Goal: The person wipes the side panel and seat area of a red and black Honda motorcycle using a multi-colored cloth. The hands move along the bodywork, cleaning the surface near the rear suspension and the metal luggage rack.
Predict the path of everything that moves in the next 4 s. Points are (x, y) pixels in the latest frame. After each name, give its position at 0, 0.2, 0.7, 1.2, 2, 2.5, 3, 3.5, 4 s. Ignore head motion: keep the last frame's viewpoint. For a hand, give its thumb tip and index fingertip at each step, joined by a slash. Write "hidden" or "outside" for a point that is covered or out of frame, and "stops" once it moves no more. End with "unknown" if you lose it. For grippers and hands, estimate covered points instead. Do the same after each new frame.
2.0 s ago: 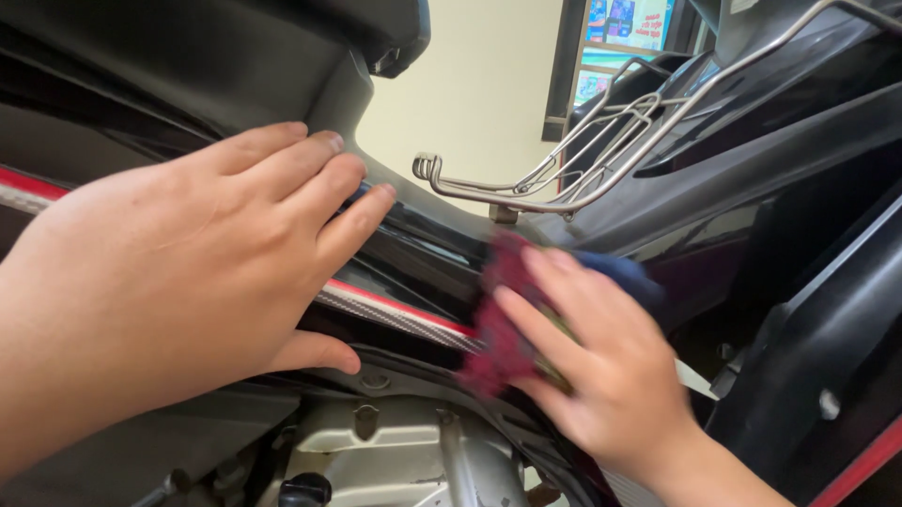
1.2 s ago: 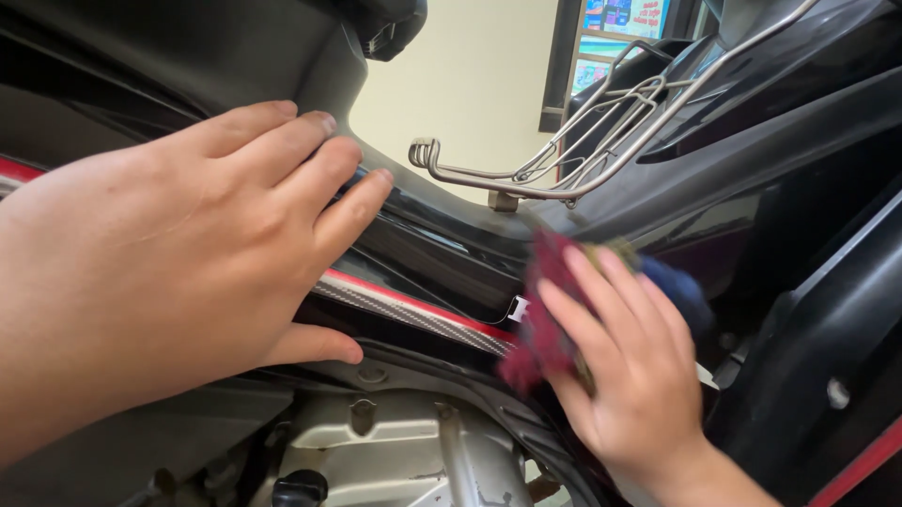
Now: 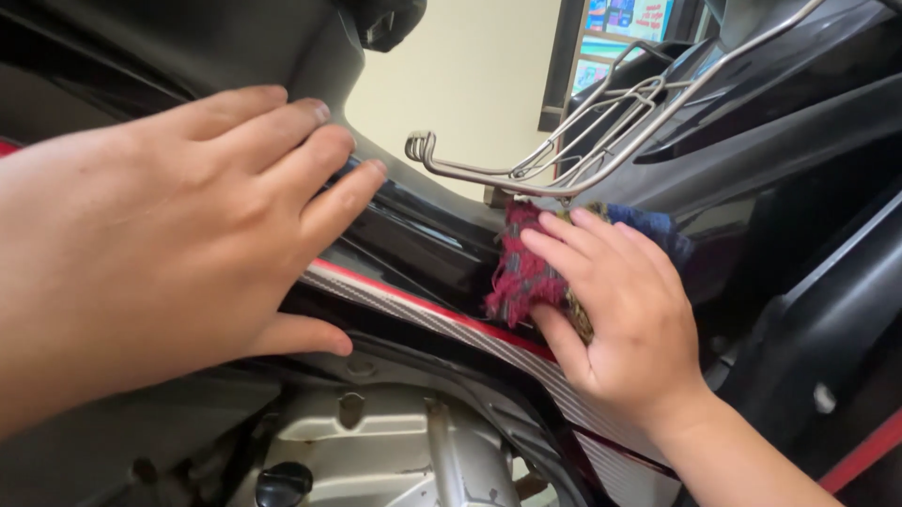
multi-colored cloth: (575, 261) (612, 336) (607, 323) (571, 307) (546, 274) (570, 288) (608, 307) (612, 316) (599, 330)
right hand: (540, 315)/(535, 249) (562, 386)/(564, 322) (553, 376)/(555, 309) (528, 358)/(525, 291) (505, 319)/(510, 248) (528, 330)/(530, 263) (556, 361)/(563, 291) (554, 366)/(564, 299) (544, 380)/(555, 314)

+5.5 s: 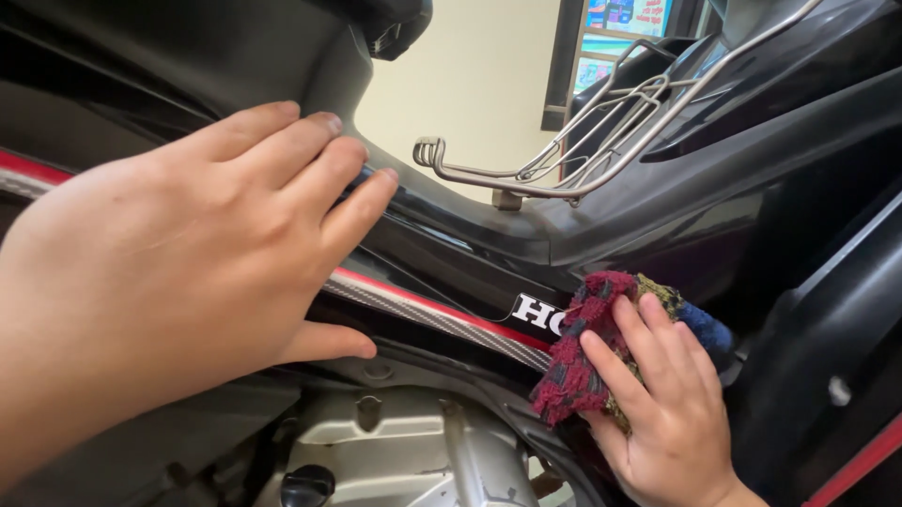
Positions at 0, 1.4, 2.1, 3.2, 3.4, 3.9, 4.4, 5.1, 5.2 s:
multi-colored cloth: (623, 344) (627, 313) (627, 330) (592, 293) (537, 270) (517, 269) (486, 258) (571, 303) (610, 335)
right hand: (574, 389)/(580, 328) (583, 362)/(592, 296) (576, 377)/(599, 312) (540, 344)/(553, 267) (504, 319)/(507, 238) (479, 312)/(482, 237) (452, 297)/(453, 222) (529, 358)/(525, 287) (562, 386)/(563, 321)

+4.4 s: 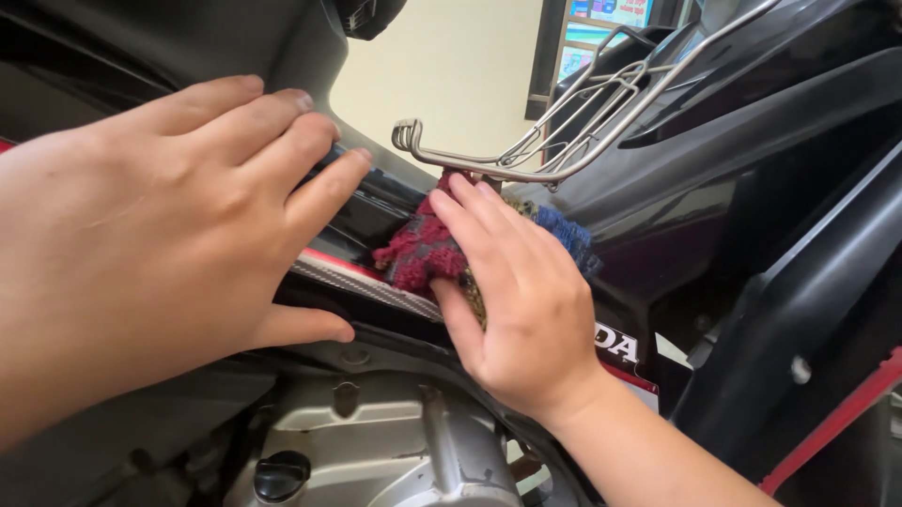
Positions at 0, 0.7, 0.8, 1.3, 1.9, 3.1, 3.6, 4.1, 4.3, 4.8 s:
multi-colored cloth: (479, 242) (562, 287) (599, 319) (595, 318) (597, 321) (552, 275) (593, 286) (617, 303) (609, 250) (578, 250)
left hand: (352, 347)/(343, 159) (351, 343)/(331, 162) (354, 341)/(334, 158) (351, 342)/(335, 159) (351, 339)/(332, 159) (354, 343)/(331, 164) (356, 346)/(336, 164) (356, 346)/(335, 168) (345, 348)/(331, 165) (339, 351)/(323, 159)
right hand: (445, 282)/(446, 207) (520, 342)/(517, 272) (553, 369)/(554, 305) (543, 369)/(549, 304) (546, 370)/(552, 306) (511, 314)/(512, 248) (541, 325)/(545, 264) (569, 351)/(577, 287) (560, 290)/(562, 227) (532, 288)/(534, 222)

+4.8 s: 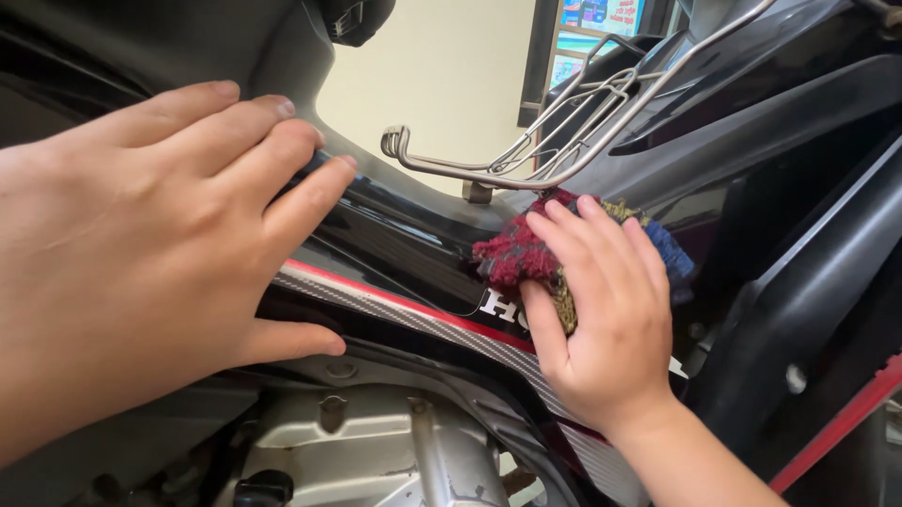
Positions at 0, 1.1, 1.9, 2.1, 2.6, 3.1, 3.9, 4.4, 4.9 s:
multi-colored cloth: (578, 256) (508, 273) (601, 328) (501, 262) (504, 267) (523, 275) (595, 334) (561, 317) (548, 304)
right hand: (533, 294)/(535, 230) (456, 328)/(477, 243) (551, 384)/(557, 317) (464, 311)/(467, 234) (464, 321)/(472, 233) (483, 320)/(487, 247) (544, 384)/(548, 318) (501, 375)/(513, 305) (504, 364)/(501, 293)

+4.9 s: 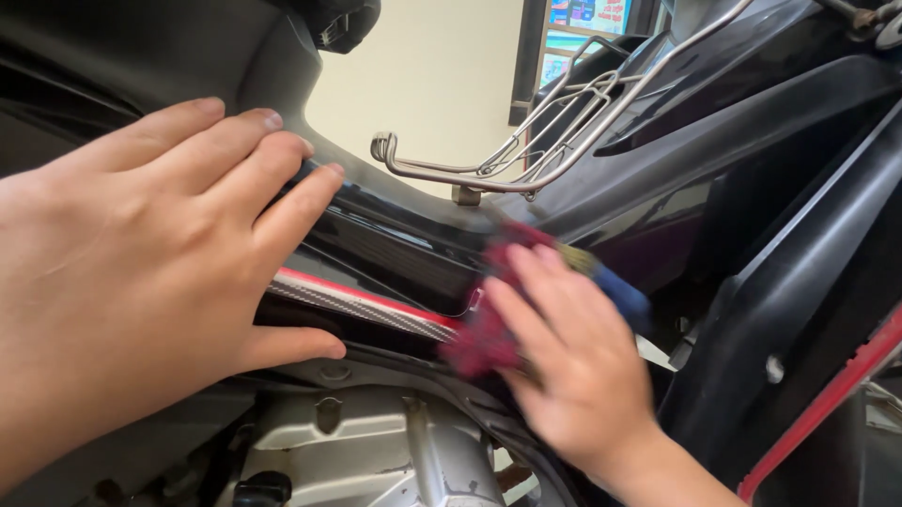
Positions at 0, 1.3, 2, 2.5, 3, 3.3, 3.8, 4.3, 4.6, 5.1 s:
multi-colored cloth: (541, 299) (560, 264) (519, 292) (489, 284) (453, 272) (568, 303) (576, 315) (580, 314) (488, 272) (524, 268)
left hand: (341, 353)/(321, 173) (357, 351)/(328, 176) (350, 351)/(316, 184) (355, 350)/(322, 180) (353, 351)/(322, 181) (361, 351)/(325, 177) (361, 353)/(323, 176) (357, 355)/(319, 179) (350, 362)/(316, 179) (350, 357)/(314, 180)
right hand: (499, 359)/(494, 289) (520, 306)/(524, 240) (481, 351)/(481, 279) (454, 347)/(453, 277) (422, 341)/(409, 268) (513, 364)/(513, 295) (527, 370)/(531, 301) (533, 368)/(545, 297) (439, 332)/(457, 239) (483, 307)/(482, 235)

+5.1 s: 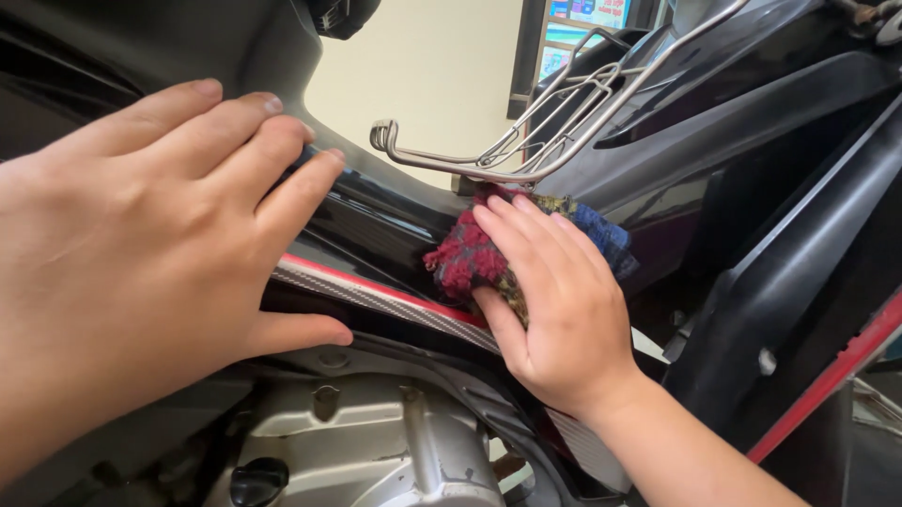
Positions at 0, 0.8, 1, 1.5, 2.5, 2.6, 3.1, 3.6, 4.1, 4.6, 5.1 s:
multi-colored cloth: (527, 253) (591, 331) (594, 262) (587, 274) (566, 333) (528, 277) (564, 300) (573, 313) (571, 310) (570, 308) (563, 314)
left hand: (353, 339)/(319, 158) (355, 333)/(316, 156) (355, 333)/(317, 157) (345, 334)/(306, 148) stops
right hand: (486, 292)/(486, 220) (544, 379)/(556, 315) (542, 311)/(550, 243) (539, 326)/(557, 248) (505, 378)/(534, 309) (467, 327)/(493, 251) (505, 357)/(519, 284) (525, 369)/(527, 300) (530, 367)/(531, 300) (523, 365)/(525, 295) (516, 368)/(512, 304)

